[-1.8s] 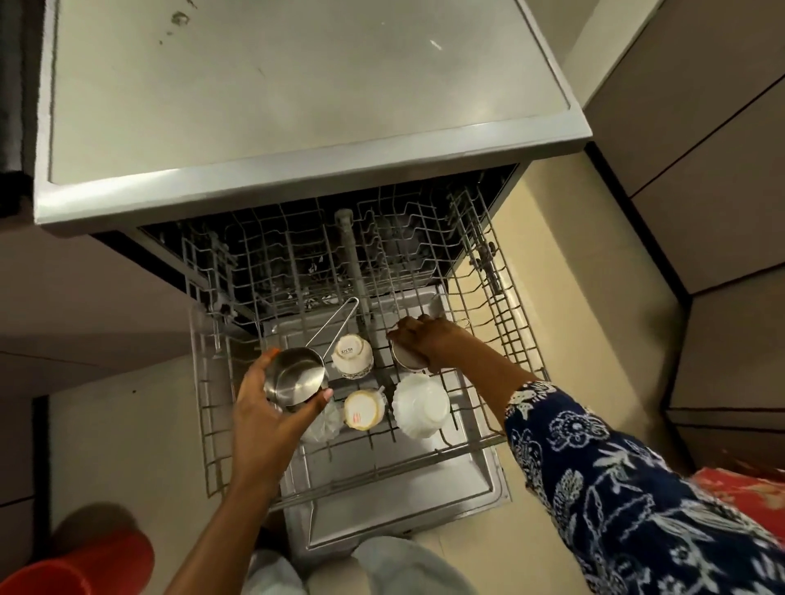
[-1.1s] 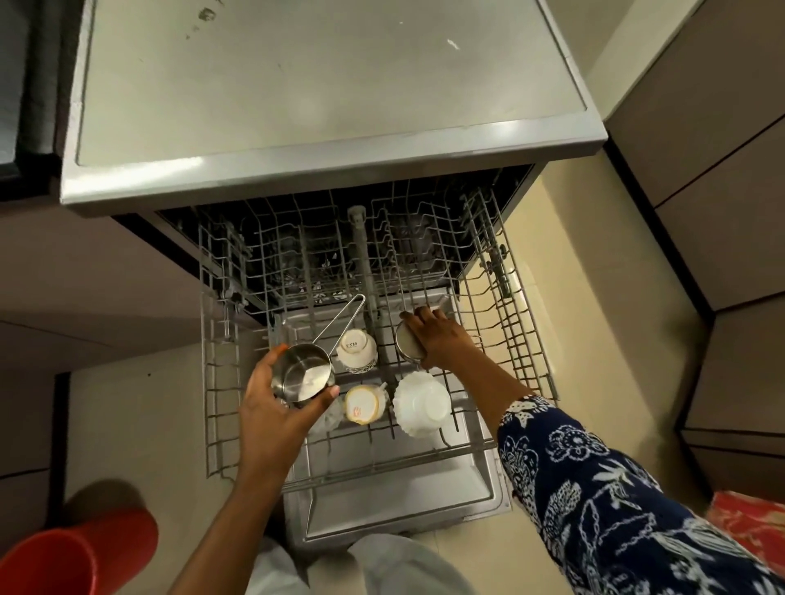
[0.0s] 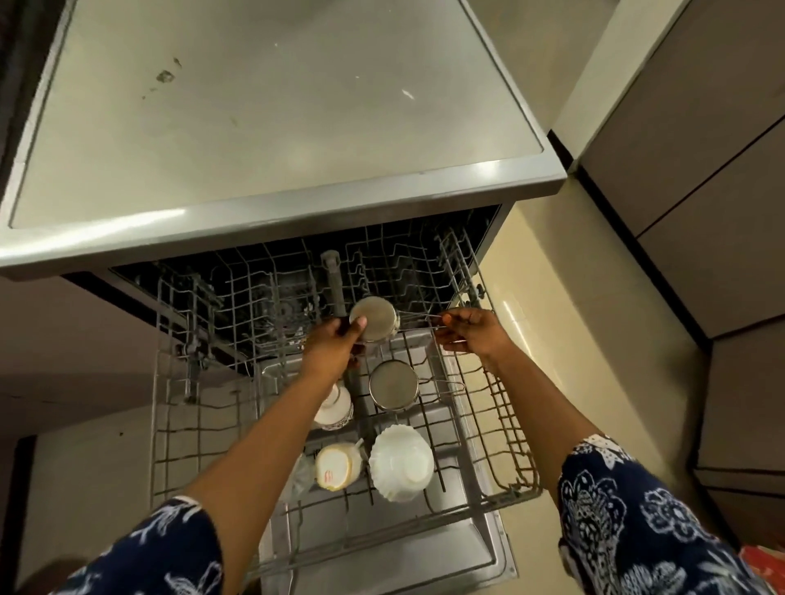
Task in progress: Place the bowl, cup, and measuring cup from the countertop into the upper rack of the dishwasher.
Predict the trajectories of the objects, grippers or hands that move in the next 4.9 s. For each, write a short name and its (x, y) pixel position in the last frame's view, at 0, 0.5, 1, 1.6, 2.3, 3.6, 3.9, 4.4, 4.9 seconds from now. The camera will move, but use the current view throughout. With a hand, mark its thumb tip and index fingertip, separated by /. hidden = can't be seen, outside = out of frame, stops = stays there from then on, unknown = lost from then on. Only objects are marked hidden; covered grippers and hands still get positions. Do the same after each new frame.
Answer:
small steel measuring cup with wire handle: (374, 320) (380, 342) (388, 342) stops
left hand: (363, 321)/(359, 324) (372, 341)/(366, 337) (395, 375)/(382, 341) (399, 409)/(390, 366) outside outside outside outside outside
right hand: (445, 321)/(435, 323) (446, 331)/(440, 332) (445, 356)/(438, 336) (453, 389)/(430, 369) (18, 252)/(6, 227) outside outside outside outside

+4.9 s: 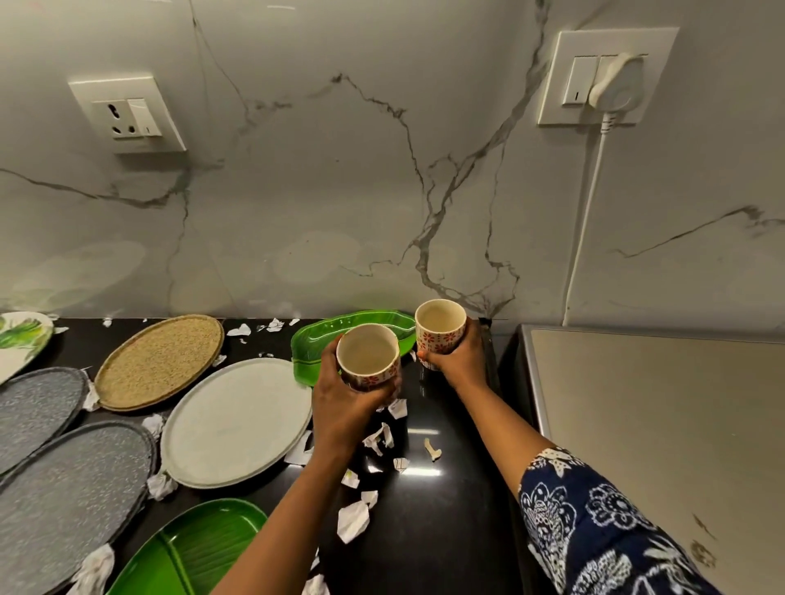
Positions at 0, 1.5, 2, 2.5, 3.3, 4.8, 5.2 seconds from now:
cream cup with red flowers: (369, 359) outside outside outside outside outside outside
cream cup with red flowers: (440, 331) outside outside outside outside stops
right hand: (418, 356)/(457, 320) outside outside outside outside outside outside

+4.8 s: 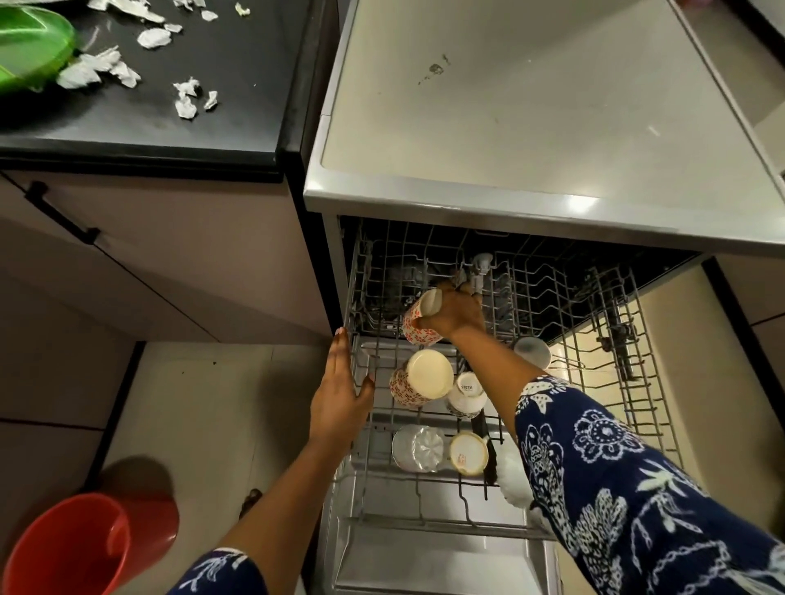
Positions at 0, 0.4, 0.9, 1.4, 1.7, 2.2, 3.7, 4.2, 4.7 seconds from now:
cream cup with red flowers: (424, 318) (420, 318) (422, 322) (446, 327) (446, 327) (436, 321) (428, 324) (423, 324) (431, 323)
left hand: (372, 375)/(342, 329) (363, 382)/(341, 329) (365, 381)/(341, 328) (379, 429)/(350, 379) (378, 435)/(346, 384) (376, 372)/(352, 321) (369, 373)/(353, 323) (369, 373)/(353, 324) (383, 392)/(356, 342)
right hand: (411, 322)/(440, 290) (408, 309)/(441, 292) (411, 310)/(450, 293) (512, 442)/(527, 406) (473, 391)/(484, 360) (430, 317)/(455, 287) (408, 318)/(444, 295) (407, 303)/(439, 298) (477, 369)/(493, 341)

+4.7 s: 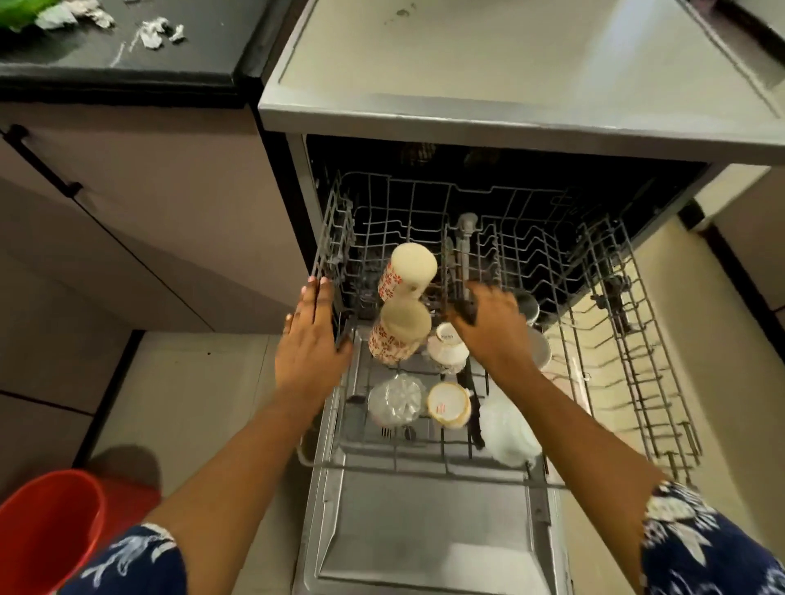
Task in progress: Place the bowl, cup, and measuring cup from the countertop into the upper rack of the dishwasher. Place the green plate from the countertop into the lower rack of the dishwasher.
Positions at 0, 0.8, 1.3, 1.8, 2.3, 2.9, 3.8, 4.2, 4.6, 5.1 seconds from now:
upper wire dishwasher rack: (485, 331) (467, 334) (466, 282) (461, 233) (457, 205) (459, 194) (453, 217) stops
lower wire dishwasher rack: hidden hidden hidden hidden (471, 280) (471, 280) (452, 286) (451, 291) (449, 323) (449, 386)
left hand: (352, 331)/(321, 275) (417, 475)/(395, 431) (424, 379)/(405, 348) (428, 299)/(413, 268) (425, 250)/(409, 222) (424, 225)/(410, 195) (410, 316)/(404, 286) (412, 337)/(398, 307) (407, 393)/(394, 361) (406, 503)/(383, 458)
right hand: (452, 308)/(470, 281) (564, 483)/(576, 444) (550, 388)/(559, 360) (541, 305)/(549, 284) (535, 259)/(536, 245) (526, 238)/(527, 215) (479, 328)/(487, 296) (476, 337)/(483, 312) (478, 387)/(482, 372) (476, 492)/(484, 476)

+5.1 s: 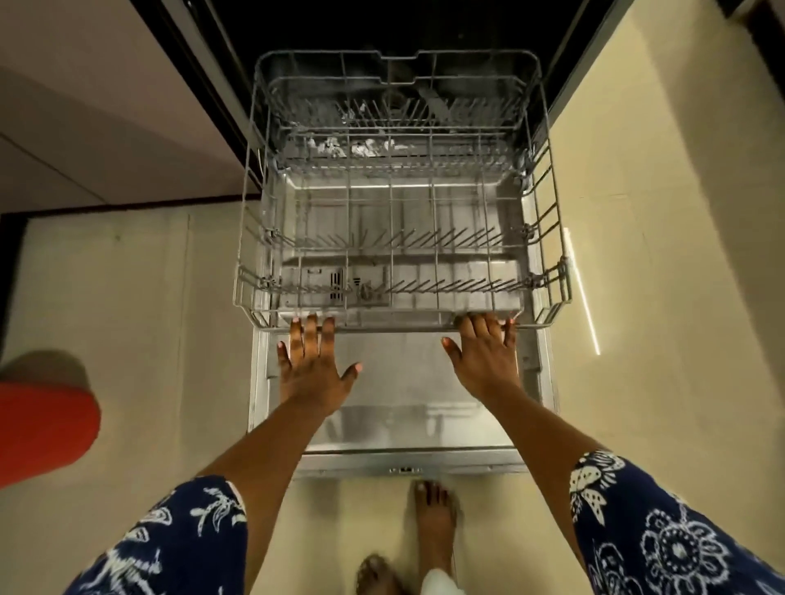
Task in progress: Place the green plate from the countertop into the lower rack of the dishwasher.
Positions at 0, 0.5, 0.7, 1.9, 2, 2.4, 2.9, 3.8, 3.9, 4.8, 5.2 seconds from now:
lower wire dishwasher rack: (400, 202) (402, 251) (400, 258) (403, 218) (403, 215) (408, 212) (415, 201) (403, 193) (404, 200) (391, 201) (391, 201)
left hand: (358, 360)/(323, 312) (359, 426)/(323, 378) (361, 437)/(322, 387) (326, 364)/(332, 357) (324, 363)/(333, 356) (311, 376)/(333, 361) (323, 356)/(346, 341) (310, 320)/(331, 311) (311, 331)/(330, 323) unknown
right hand: (447, 337)/(457, 320) (472, 408)/(461, 379) (480, 419)/(465, 384) (492, 352)/(481, 338) (492, 349)/(483, 336) (491, 340)/(480, 322) (493, 319)/(491, 308) (466, 313)/(467, 307) (467, 322)/(469, 314) unknown

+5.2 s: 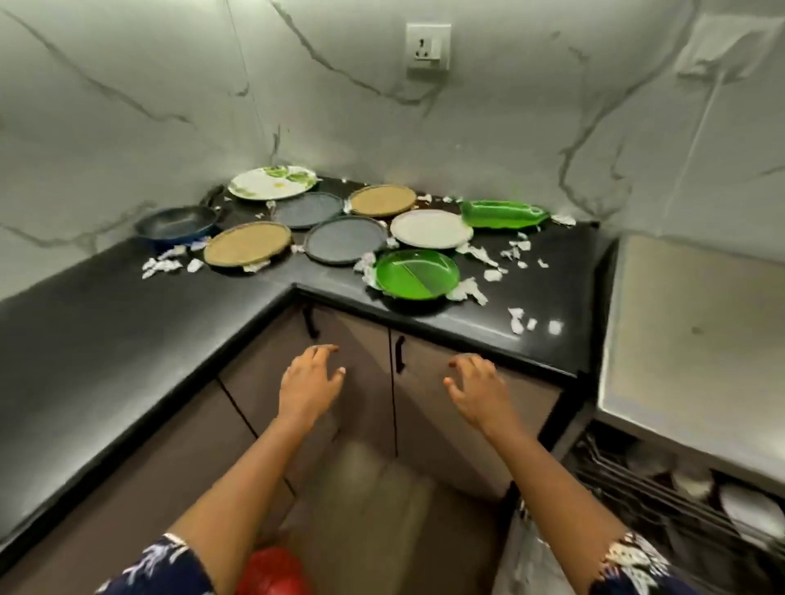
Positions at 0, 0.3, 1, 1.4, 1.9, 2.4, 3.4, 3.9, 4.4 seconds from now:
round green plate: (417, 274) (417, 274) (416, 281) (426, 235) (413, 211) (412, 211) (435, 388) (482, 566) (471, 539)
green leaf-shaped plate: (503, 213) (503, 213) (503, 213) (503, 213) (496, 216) (497, 219) (602, 416) outside (577, 526)
left hand: (341, 369)/(332, 347) (367, 320)/(361, 297) (387, 252)/(384, 246) (394, 225)/(400, 220) (389, 205)/(390, 200) (390, 207)/(389, 202) (395, 371)/(402, 356) (450, 556)/(455, 543) (450, 538)/(459, 527)
right hand: (449, 379)/(453, 364) (426, 336)/(439, 328) (454, 260)/(454, 261) (464, 213)/(464, 216) (492, 206)/(497, 191) (491, 216)/(493, 189) (636, 393)/(651, 382) outside (591, 505)/(592, 496)

